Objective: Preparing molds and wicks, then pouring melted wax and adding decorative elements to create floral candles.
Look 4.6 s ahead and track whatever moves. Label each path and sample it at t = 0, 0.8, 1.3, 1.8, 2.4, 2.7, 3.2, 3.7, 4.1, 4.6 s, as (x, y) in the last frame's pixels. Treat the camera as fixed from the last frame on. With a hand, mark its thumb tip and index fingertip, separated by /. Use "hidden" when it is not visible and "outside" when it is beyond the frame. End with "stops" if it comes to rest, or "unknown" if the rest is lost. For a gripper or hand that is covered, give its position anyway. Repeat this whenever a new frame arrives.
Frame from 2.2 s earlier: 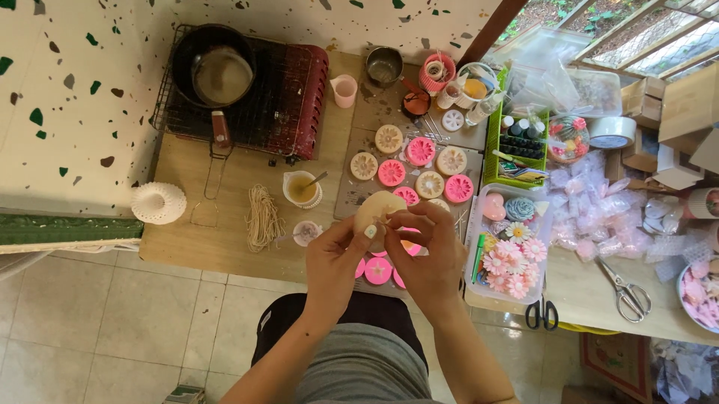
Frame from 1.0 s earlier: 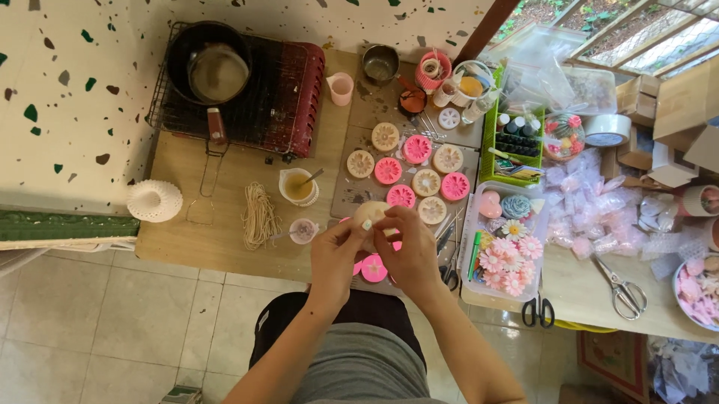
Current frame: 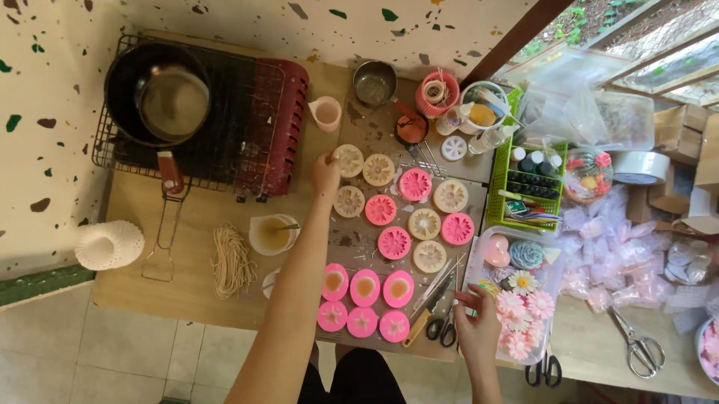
beige silicone flower mold: (347, 160) (344, 158) (344, 162) (343, 163) (334, 174) stops
beige silicone flower mold: (379, 169) (375, 166) (375, 169) (376, 170) (367, 181) stops
white plastic wax pitcher: (273, 235) (273, 235) (273, 235) (273, 235) (273, 235) (273, 235) (284, 233) (286, 233) stops
left hand: (336, 155)/(335, 156) (337, 168)/(328, 156) (334, 168)/(332, 152) (333, 164)/(329, 161) (347, 260)/(346, 255) (270, 307)/(255, 295) (281, 254)/(272, 221) (278, 255)/(275, 222) (279, 253)/(275, 220) (279, 249)/(280, 209)
right hand: (458, 304)/(470, 286) (388, 167)/(390, 151) (387, 168)/(376, 150) (388, 164)/(370, 154) (352, 215)/(349, 199) (282, 245)/(280, 222) (269, 239)/(269, 230) (263, 240)/(265, 234) stops

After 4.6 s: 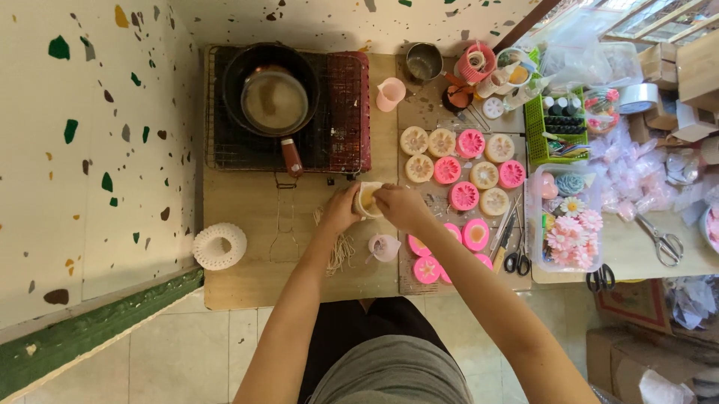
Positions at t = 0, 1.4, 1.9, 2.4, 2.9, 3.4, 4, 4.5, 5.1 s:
white plastic wax pitcher: (370, 200) (371, 202) (371, 203) (371, 204) (376, 204) (355, 230) (387, 301) (412, 326) (410, 313)
metal spoon: (374, 200) (374, 195) (373, 197) (373, 198) (378, 201) (365, 236) (391, 307) (424, 336) (425, 300)
left hand: (365, 219)/(361, 183) (379, 222)/(357, 191) (376, 225)/(363, 189) (376, 222)/(364, 191) (379, 218)/(367, 186) (368, 250)/(345, 214) (403, 310)/(378, 295) (429, 328)/(399, 327) (427, 319)/(400, 315)
right hand: (380, 201)/(380, 199) (379, 199)/(376, 199) (376, 203)/(374, 200) (379, 204)/(374, 200) (387, 212)/(384, 205) (378, 250)/(375, 238) (414, 345)/(413, 334) (449, 365)/(444, 355) (467, 298)/(458, 295)

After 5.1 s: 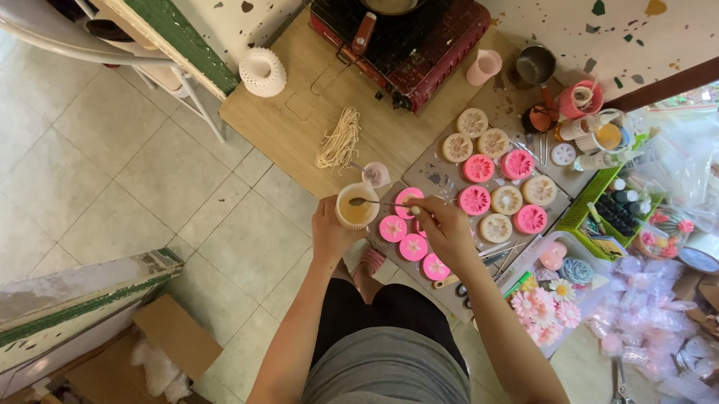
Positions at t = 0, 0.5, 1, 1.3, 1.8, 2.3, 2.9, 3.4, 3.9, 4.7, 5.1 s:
white plastic wax pitcher: (357, 205) (366, 202) (369, 197) (370, 196) (370, 197) (370, 197) (370, 197) (371, 197) (370, 197) (409, 160) (437, 87)
metal spoon: (379, 203) (389, 208) (395, 203) (395, 202) (396, 201) (396, 200) (397, 199) (397, 199) (398, 201) (426, 152) (441, 82)
left hand: (364, 227)/(349, 197) (366, 229)/(351, 199) (367, 225)/(350, 200) (367, 223)/(349, 200) (366, 226)/(348, 202) (367, 226)/(348, 203) (368, 227)/(348, 203) (367, 227)/(349, 204) (367, 226)/(350, 200) (413, 184)/(397, 139) (420, 125)/(431, 70)
right hand: (415, 211)/(410, 204) (427, 222)/(420, 215) (430, 214)/(424, 209) (431, 212)/(424, 207) (430, 213)/(424, 207) (430, 212)/(424, 206) (431, 211)/(425, 206) (431, 212)/(426, 206) (431, 214)/(425, 206) (439, 168)/(440, 157) (455, 77)/(457, 72)

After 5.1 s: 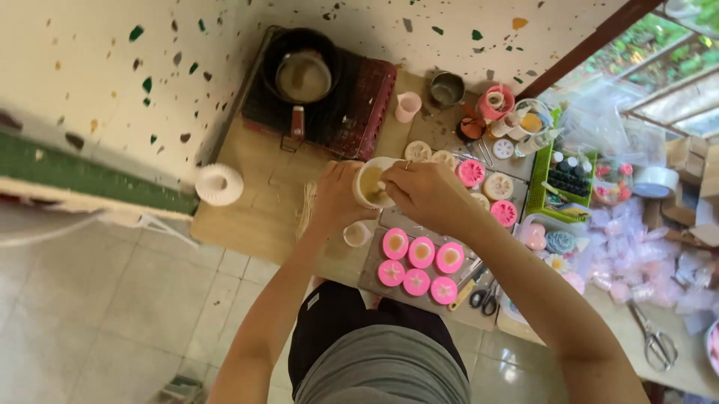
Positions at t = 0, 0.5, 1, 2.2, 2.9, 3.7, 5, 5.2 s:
white plastic wax pitcher: (376, 183) (391, 171) (383, 177) stops
metal spoon: (379, 190) (393, 164) (396, 171) (401, 175) stops
small translucent plastic cup: (357, 233) (357, 233) (357, 233) (371, 241) (370, 243) (371, 235) (378, 230) (378, 232)
thin metal stirrer: hidden hidden hidden (380, 223) (378, 226) (381, 212) (387, 205) (385, 204)
left hand: (377, 210)/(365, 168) (384, 199)/(383, 162) (378, 205)/(379, 174) (371, 241)/(376, 218) (372, 242)/(375, 221) (374, 234)/(375, 214) (380, 236)/(379, 207) (379, 238)/(378, 209)
right hand: (388, 187)/(388, 181) (402, 164)/(401, 159) (406, 177)/(407, 171) (382, 229)/(382, 223) (376, 234)/(379, 224) (379, 220)/(380, 210) (385, 211)/(385, 203) (381, 213)/(380, 209)

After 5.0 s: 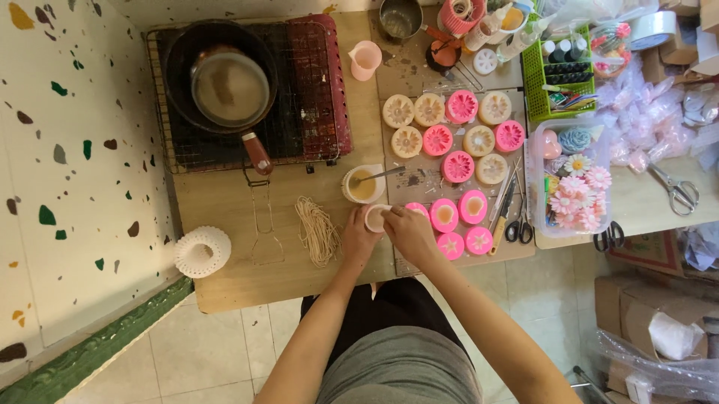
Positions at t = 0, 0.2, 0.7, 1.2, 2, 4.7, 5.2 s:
small red dye bottle: hidden hidden hidden hidden hidden (624, 110) (517, 212)
black dye bottle cap: hidden hidden hidden hidden hidden (645, 111) (524, 201)
left hand: (385, 231)/(370, 203) (383, 231)/(369, 203) (384, 230)/(370, 205) (387, 228)/(370, 205) (384, 229)/(370, 204) (409, 285)/(413, 292) (535, 226)/(536, 197)
right hand: (384, 223)/(380, 213) (381, 227)/(377, 222) (382, 228)/(380, 224) (394, 232)/(390, 224) (391, 227)/(386, 216) (652, 108)/(645, 118) (530, 187)/(523, 206)

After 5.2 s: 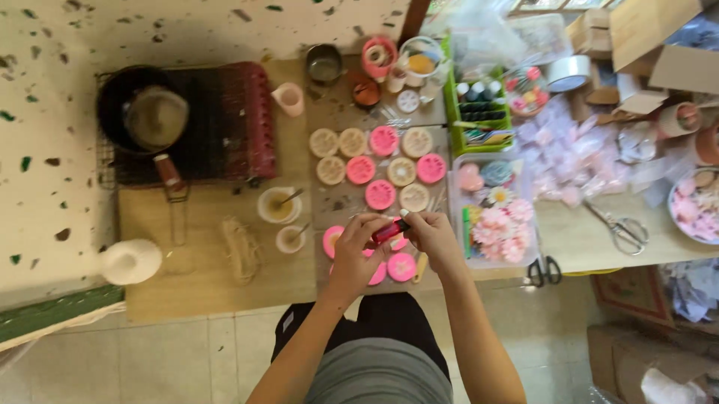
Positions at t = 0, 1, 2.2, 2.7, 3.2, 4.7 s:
thin metal stirrer: (301, 231) (301, 231) (301, 231) (301, 231) (301, 231) (290, 241)
small red dye bottle: (384, 233) (300, 269) (273, 239) (271, 239) (269, 241) (256, 263)
black dye bottle cap: (402, 224) (324, 266) (346, 267) (343, 267) (339, 268) (267, 257)
left hand: (391, 245)/(386, 217) (266, 256)/(296, 251) (283, 239)/(277, 239) (279, 239)/(275, 240) (275, 240)/(272, 241) (246, 261)/(254, 265)
right hand: (406, 211)/(403, 229) (326, 275)/(321, 258) (343, 274)/(347, 259) (341, 274)/(344, 260) (337, 274)/(339, 259) (289, 243)/(286, 239)

